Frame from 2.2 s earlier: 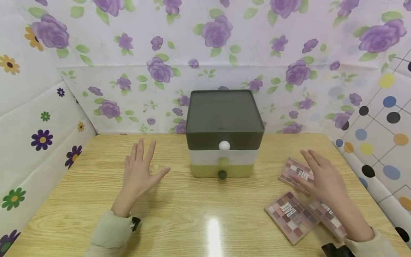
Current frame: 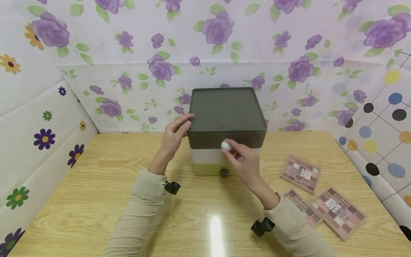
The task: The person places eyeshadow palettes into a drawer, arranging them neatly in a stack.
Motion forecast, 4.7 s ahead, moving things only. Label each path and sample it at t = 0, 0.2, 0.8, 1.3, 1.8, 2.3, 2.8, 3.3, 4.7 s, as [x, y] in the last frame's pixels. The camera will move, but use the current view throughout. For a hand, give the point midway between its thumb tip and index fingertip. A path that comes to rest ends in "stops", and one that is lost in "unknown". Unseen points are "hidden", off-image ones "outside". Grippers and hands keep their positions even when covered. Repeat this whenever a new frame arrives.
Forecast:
dark green drawer with white knob: [227, 139] [227, 140] [227, 143] [228, 146] [228, 149] [228, 152] [229, 155] [230, 159] [231, 163]
right hand: [221, 146] [221, 147] [221, 153] [221, 159] [222, 165] [223, 172] [224, 181] [226, 187] [264, 197]

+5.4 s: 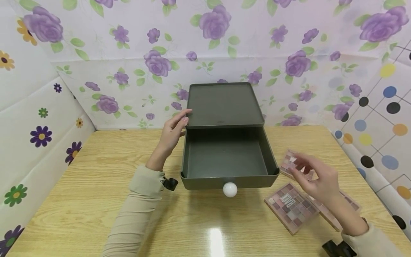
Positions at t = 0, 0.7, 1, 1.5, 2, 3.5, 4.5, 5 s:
pink eyeshadow palette: [297, 166] [297, 166] [297, 166] [298, 167] [300, 167] [310, 149] [296, 142] [280, 143]
right hand: [288, 161] [293, 155] [292, 165] [294, 171] [296, 168] [311, 156] [297, 151] [283, 152]

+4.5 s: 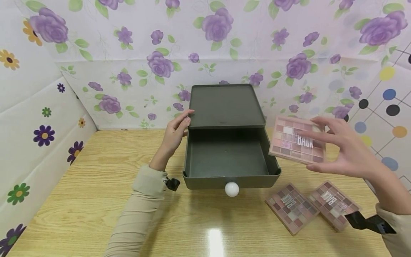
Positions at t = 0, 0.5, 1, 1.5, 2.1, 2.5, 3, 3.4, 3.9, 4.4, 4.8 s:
pink eyeshadow palette: [298, 141] [283, 142] [262, 144] [240, 149] [222, 154] [217, 157] [211, 162] stops
right hand: [298, 152] [284, 152] [265, 153] [242, 156] [223, 159] [220, 162] [215, 162] [232, 149] [258, 151] [281, 154] [285, 167]

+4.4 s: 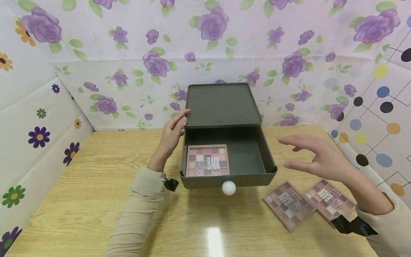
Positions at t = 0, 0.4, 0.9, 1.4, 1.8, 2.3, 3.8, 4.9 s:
pink eyeshadow palette: [289, 205] [289, 205] [289, 205] [289, 205] [289, 205] [285, 200] [298, 185] [316, 158]
right hand: [277, 152] [281, 165] [282, 184] [289, 196] [287, 198] [283, 195] [296, 183] [315, 160]

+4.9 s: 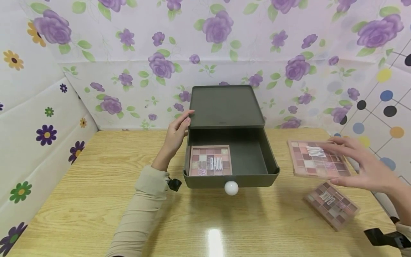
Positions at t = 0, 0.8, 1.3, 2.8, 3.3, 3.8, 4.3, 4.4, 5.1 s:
pink eyeshadow palette: [319, 159] [298, 147] [273, 144] [218, 153] [211, 157] stops
right hand: [318, 162] [298, 151] [275, 148] [218, 154] [214, 157] [221, 152] [241, 149] [245, 149] [274, 151]

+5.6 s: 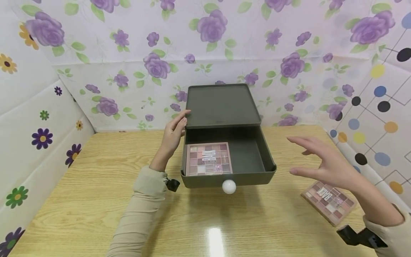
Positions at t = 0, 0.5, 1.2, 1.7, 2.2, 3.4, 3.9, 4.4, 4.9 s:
pink eyeshadow palette: [329, 201] [329, 201] [329, 201] [329, 201] [329, 200] [325, 196] [324, 190] [323, 180] [323, 173]
right hand: [284, 153] [295, 162] [308, 177] [314, 188] [311, 194] [307, 192] [307, 186] [307, 178] [307, 170]

